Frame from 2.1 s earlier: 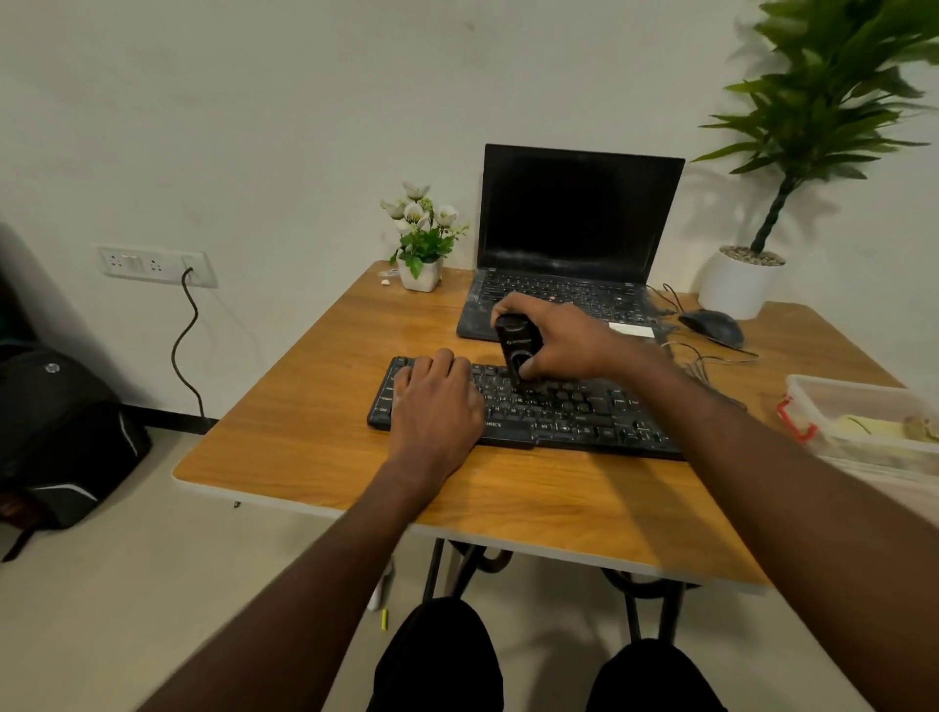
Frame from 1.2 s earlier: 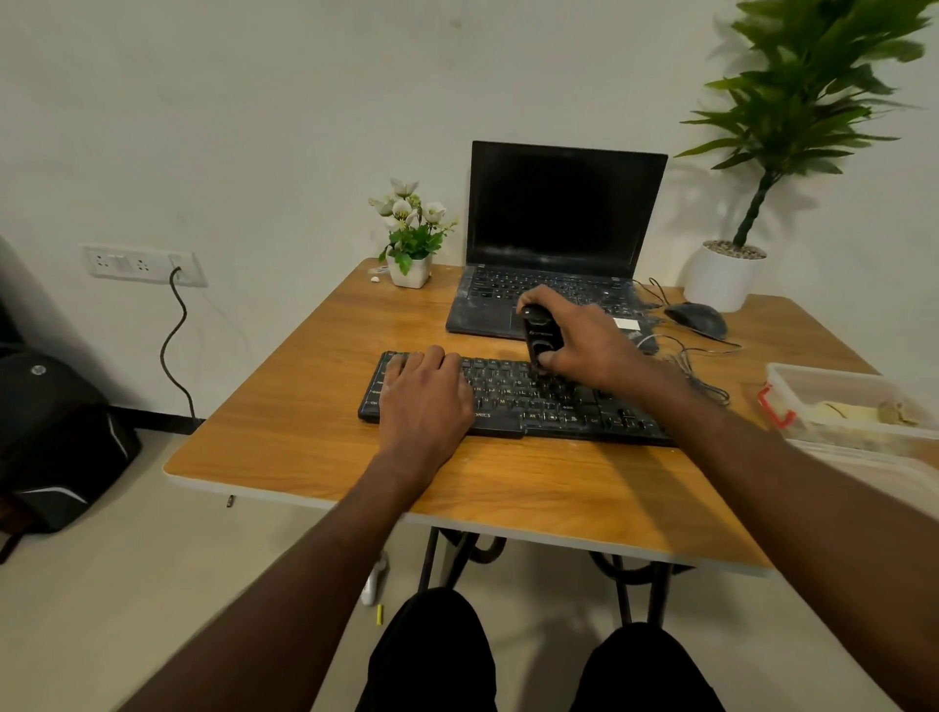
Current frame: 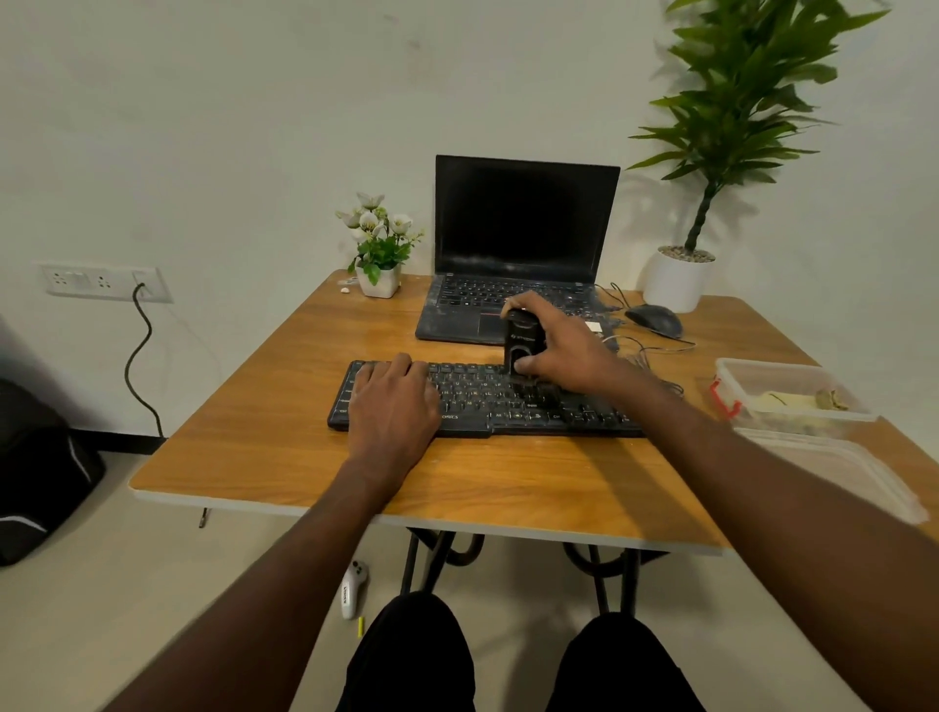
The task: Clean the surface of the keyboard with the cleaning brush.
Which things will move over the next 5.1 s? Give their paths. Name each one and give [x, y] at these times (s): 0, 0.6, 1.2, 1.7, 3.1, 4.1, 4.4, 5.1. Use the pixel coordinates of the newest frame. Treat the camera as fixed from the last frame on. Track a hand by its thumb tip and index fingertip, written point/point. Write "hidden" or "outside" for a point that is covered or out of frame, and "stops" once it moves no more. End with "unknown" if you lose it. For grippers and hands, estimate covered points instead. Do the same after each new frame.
black cleaning brush: [524, 344] [559, 350] [577, 337] [581, 349] [613, 353] [638, 346] [610, 352] [616, 358]
left hand: [423, 381]/[420, 382] [422, 382]/[417, 385] [540, 377]/[531, 367] [546, 387]/[531, 385] [547, 388]/[527, 385] [531, 396]/[514, 386] [564, 403]/[558, 379] [580, 401]/[559, 390]
right hand: [522, 364]/[511, 307] [559, 371]/[542, 313] [566, 360]/[568, 297] [574, 367]/[561, 314] [602, 374]/[598, 320] [625, 368]/[628, 310] [598, 374]/[598, 318] [609, 380]/[592, 325]

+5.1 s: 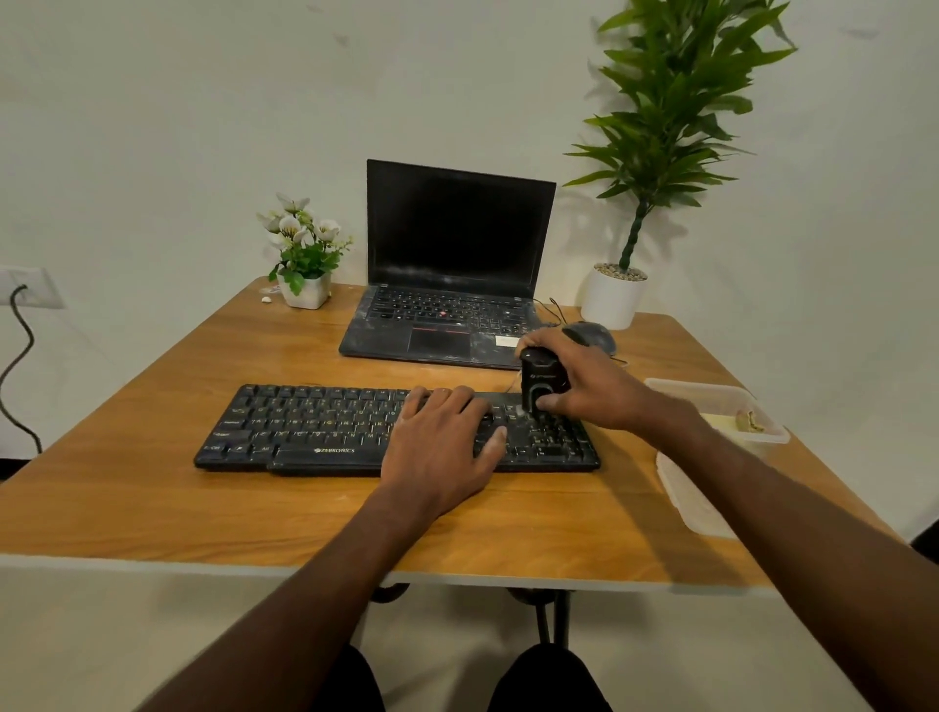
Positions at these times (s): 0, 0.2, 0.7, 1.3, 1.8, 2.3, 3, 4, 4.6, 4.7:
black cleaning brush: [543, 380] [537, 380] [546, 386] [538, 375] [573, 383] [568, 376] [572, 375] [573, 380] [521, 376] [484, 381]
left hand: [505, 427]/[486, 413] [534, 454]/[487, 415] [536, 461]/[486, 416] [535, 463]/[484, 414] [535, 463]/[485, 416] [535, 463]/[484, 418] [534, 462]/[483, 418] [532, 462]/[483, 418] [426, 434]/[394, 385] [340, 431]/[316, 378]
right hand: [536, 404]/[519, 346] [532, 402]/[519, 342] [544, 406]/[523, 348] [537, 398]/[519, 340] [570, 407]/[552, 346] [557, 401]/[557, 341] [564, 400]/[556, 337] [570, 404]/[555, 340] [505, 399]/[525, 316] [469, 405]/[490, 317]

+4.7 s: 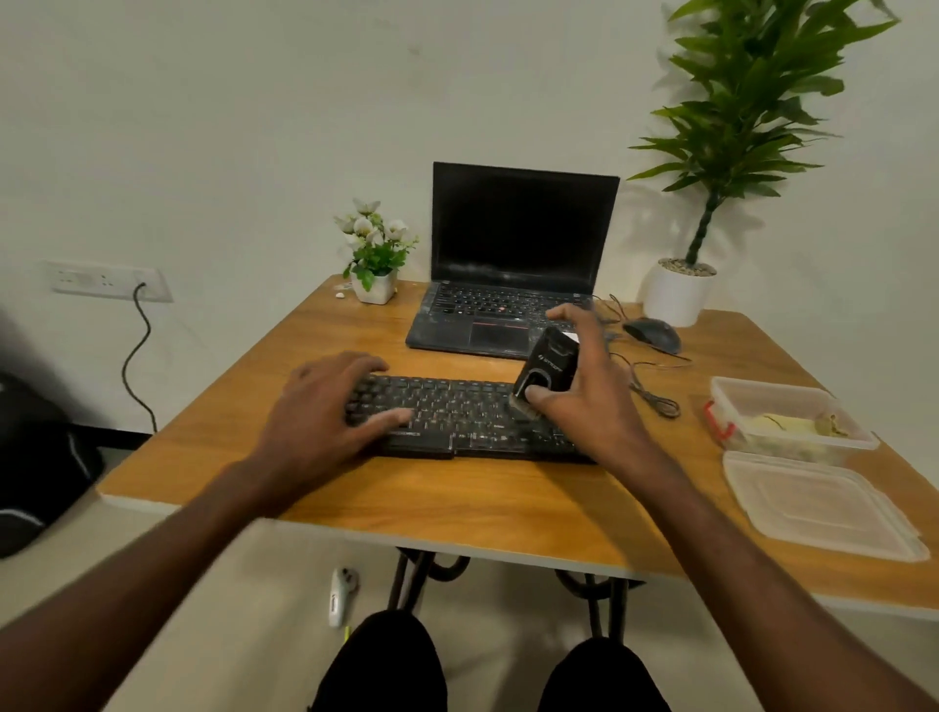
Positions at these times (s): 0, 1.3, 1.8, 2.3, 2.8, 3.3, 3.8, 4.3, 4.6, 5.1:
black cleaning brush: [546, 371] [294, 357] [342, 359] [357, 353] [333, 351] [366, 367] [380, 357] [401, 359] stops
left hand: [412, 412]/[390, 365] [327, 450]/[312, 364] [325, 449]/[311, 354] [326, 451]/[313, 357] [328, 449]/[313, 358] [327, 450]/[312, 359] [328, 449]/[313, 360] [328, 450]/[313, 361] [326, 450]/[315, 365] [322, 365]/[315, 341]
right hand: [530, 394]/[553, 310] [294, 382]/[265, 326] [338, 384]/[312, 328] [354, 377]/[326, 323] [332, 378]/[305, 322] [362, 393]/[335, 338] [376, 385]/[352, 325] [397, 384]/[377, 330] [400, 384]/[380, 330] [397, 381]/[385, 323]

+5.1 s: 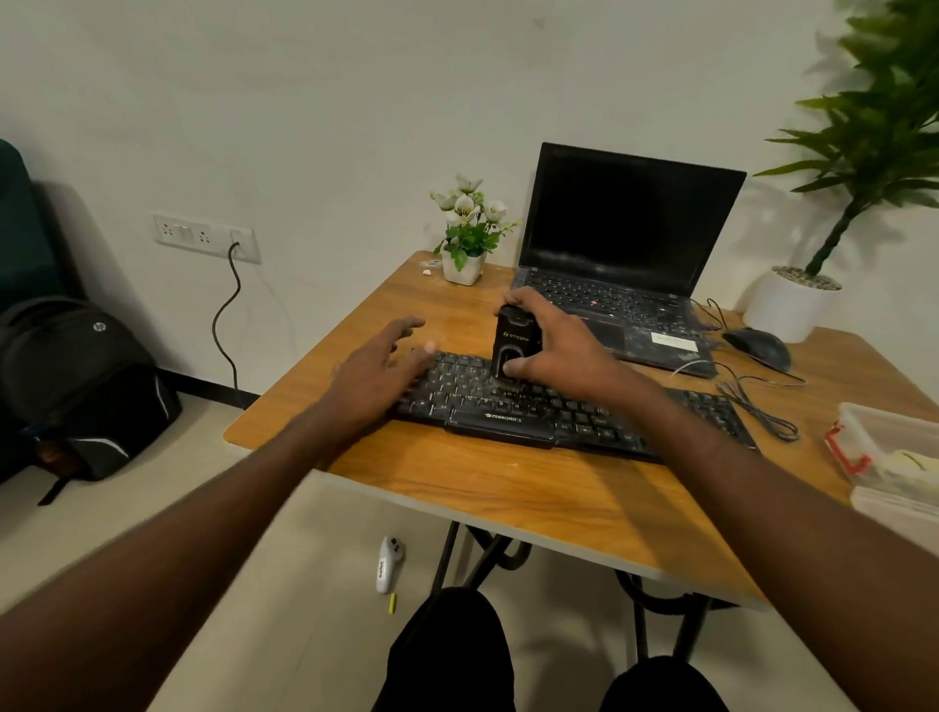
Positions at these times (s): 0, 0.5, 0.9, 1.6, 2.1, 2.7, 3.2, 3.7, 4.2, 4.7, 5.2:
black cleaning brush: [516, 342] [519, 337] [534, 345] [594, 352] [601, 371] [661, 366] [633, 381] [640, 387] [650, 383] [655, 371] [662, 376]
left hand: [438, 343]/[424, 318] [481, 362]/[480, 362] [481, 363]/[475, 362] [488, 363]/[470, 367] [486, 363]/[469, 367] [492, 362]/[472, 366] [587, 402]/[574, 389] stops
right hand: [506, 368]/[501, 307] [518, 362]/[498, 300] [530, 372]/[519, 308] [590, 378]/[572, 319] [595, 393]/[579, 333] [646, 385]/[666, 318] [625, 398]/[639, 329] [630, 408]/[655, 338] [637, 402]/[664, 334] [640, 393]/[677, 331] [648, 396]/[685, 331]

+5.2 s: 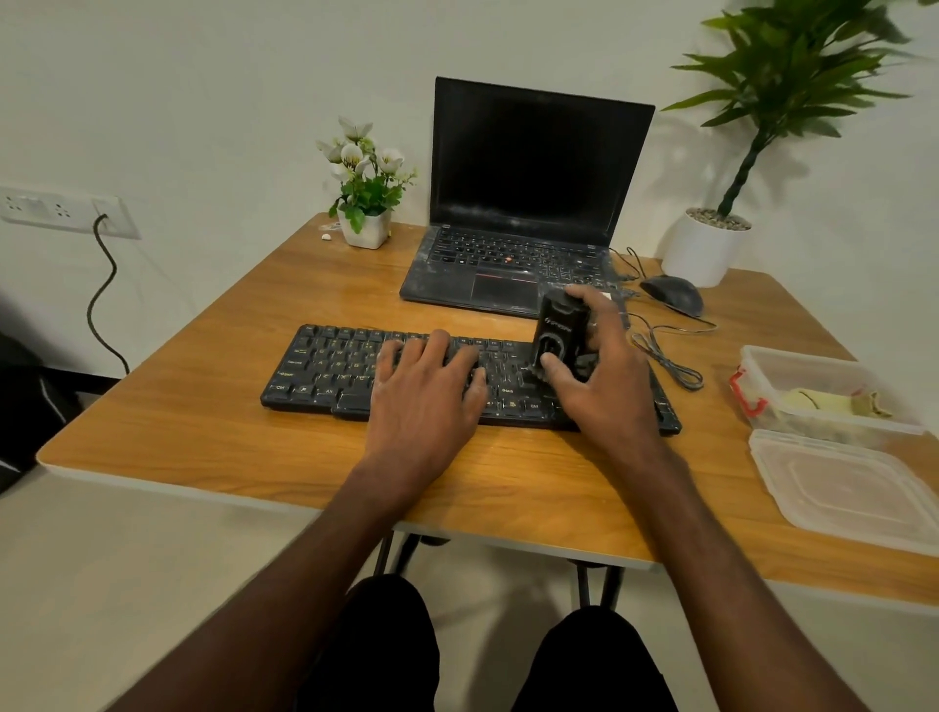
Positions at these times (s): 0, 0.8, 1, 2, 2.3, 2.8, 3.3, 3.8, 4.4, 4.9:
black cleaning brush: [559, 335] [597, 327] [593, 346] [613, 340] [639, 330] [694, 325] [672, 352] [669, 342] [672, 328] [653, 340]
left hand: [476, 370]/[467, 358] [473, 369]/[464, 361] [472, 368]/[462, 359] [467, 368]/[460, 358] [470, 368]/[461, 361] [493, 363]/[480, 354] [617, 425]/[573, 370] [618, 415]/[555, 372] stops
right hand: [547, 357]/[579, 283] [589, 351]/[611, 277] [594, 371]/[596, 296] [622, 372]/[613, 292] [646, 370]/[644, 289] [698, 360]/[714, 280] [680, 383]/[674, 305] [678, 374]/[689, 298] [669, 357]/[702, 288] [660, 372]/[676, 295]

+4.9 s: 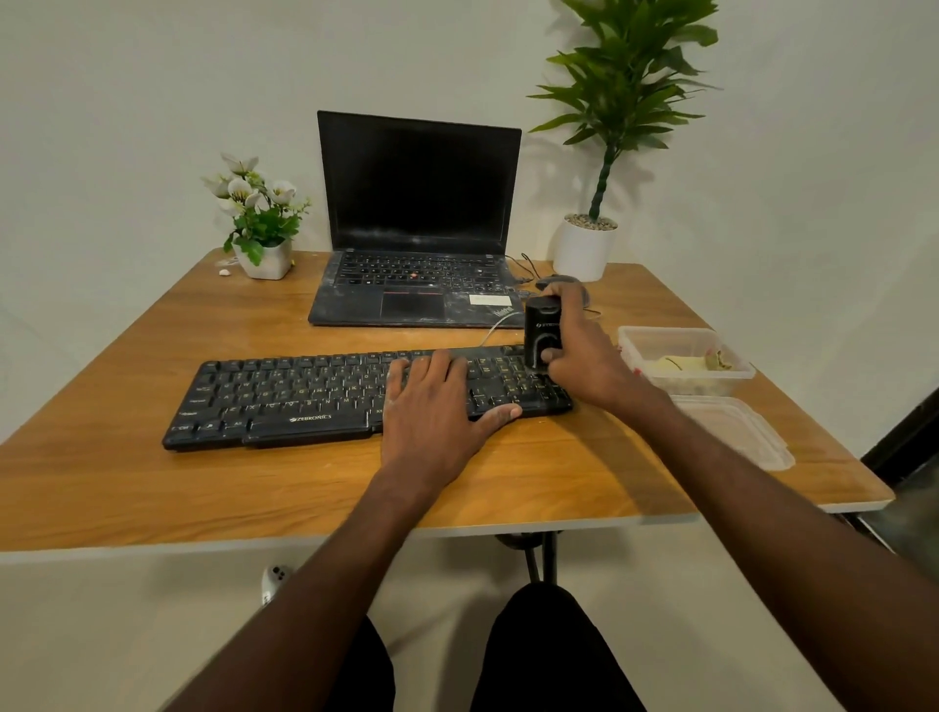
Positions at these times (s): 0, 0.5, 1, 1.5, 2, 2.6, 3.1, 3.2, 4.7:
black cleaning brush: [541, 332] [567, 336] [556, 339] [375, 343] [197, 336] [171, 357] [224, 349] [221, 335] [277, 360]
left hand: [519, 403]/[464, 370] [521, 403]/[463, 369] [490, 382]/[461, 359] [215, 413]/[174, 349] [225, 431]/[185, 332] [235, 434]/[190, 346] [229, 436]/[181, 340] [231, 436]/[184, 342] [229, 436]/[184, 349]
right hand: [552, 358]/[554, 291] [576, 366]/[575, 297] [546, 354]/[574, 292] [364, 361]/[379, 285] [192, 361]/[180, 280] [175, 386]/[125, 314] [225, 375]/[177, 305] [220, 366]/[186, 293] [278, 386]/[243, 316]

